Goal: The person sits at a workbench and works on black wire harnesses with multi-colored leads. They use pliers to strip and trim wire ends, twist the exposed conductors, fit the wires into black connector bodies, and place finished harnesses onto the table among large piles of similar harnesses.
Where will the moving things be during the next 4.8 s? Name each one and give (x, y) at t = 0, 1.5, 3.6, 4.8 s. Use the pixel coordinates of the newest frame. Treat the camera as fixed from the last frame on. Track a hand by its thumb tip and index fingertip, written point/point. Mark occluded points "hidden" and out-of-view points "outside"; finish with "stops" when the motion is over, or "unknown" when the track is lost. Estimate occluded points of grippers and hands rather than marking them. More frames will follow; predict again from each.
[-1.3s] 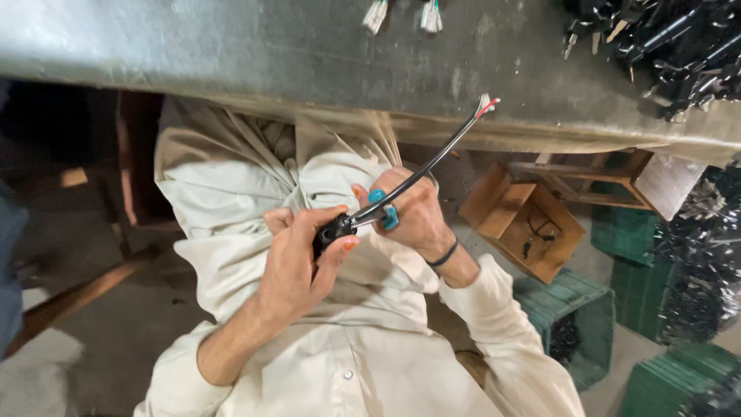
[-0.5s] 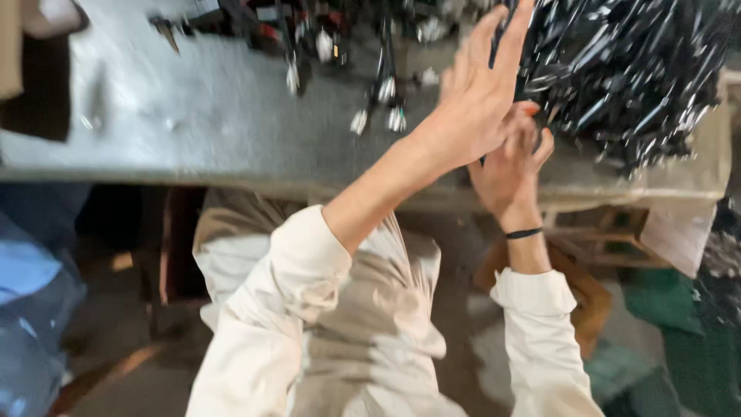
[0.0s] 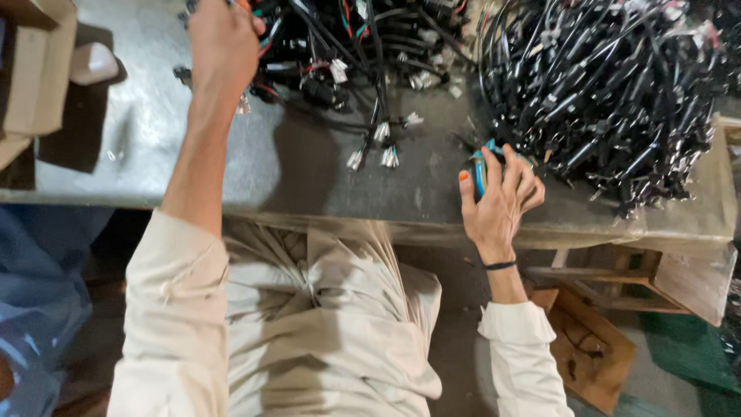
black wire harness with lock barrel: hidden (301, 158) (251, 153) (276, 206)
left hand: outside (308, 171)/(320, 153) (255, 167)/(266, 152) (271, 217)/(291, 225)
right hand: (463, 174)/(486, 148) (360, 155)/(409, 125) unknown

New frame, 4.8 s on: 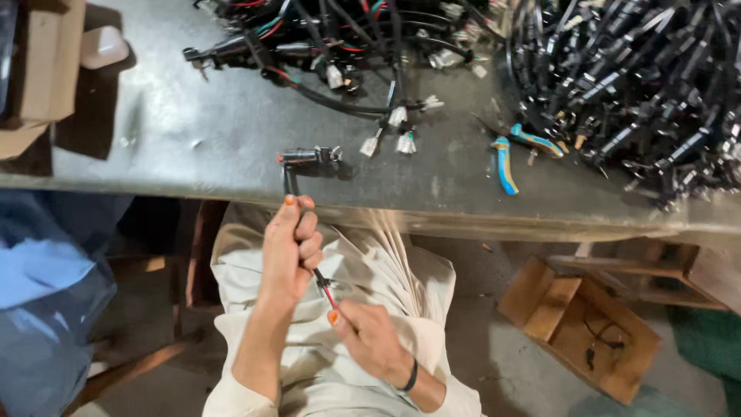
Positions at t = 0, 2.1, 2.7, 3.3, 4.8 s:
black wire harness with lock barrel: (292, 192) (344, 142) (365, 163) (390, 187) (424, 276)
left hand: (287, 203)/(307, 211) (544, 9)/outside (303, 152)/(338, 124) (331, 209)/(331, 183) (347, 292)/(351, 267)
right hand: (339, 318)/(351, 326) (412, 193)/(405, 189) (458, 203)/(454, 199) (520, 203)/(519, 193) (390, 288)/(387, 283)

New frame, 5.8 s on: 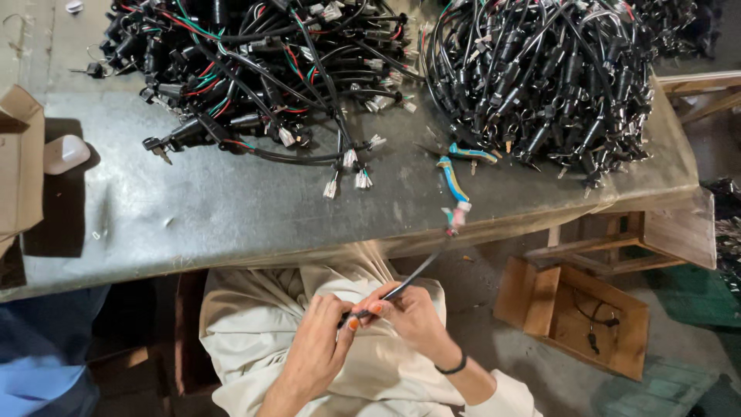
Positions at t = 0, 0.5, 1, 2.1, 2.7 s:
black wire harness with lock barrel: (404, 285) (410, 298) (386, 296) (287, 234) (290, 277)
left hand: (354, 325)/(353, 311) (354, 317)/(350, 304) (346, 321)/(344, 313) (316, 298)/(336, 284) (236, 274)/(264, 243)
right hand: (374, 304)/(367, 308) (364, 313)/(362, 309) (503, 244)/(442, 221) (362, 325)/(373, 325) (378, 341)/(393, 339)

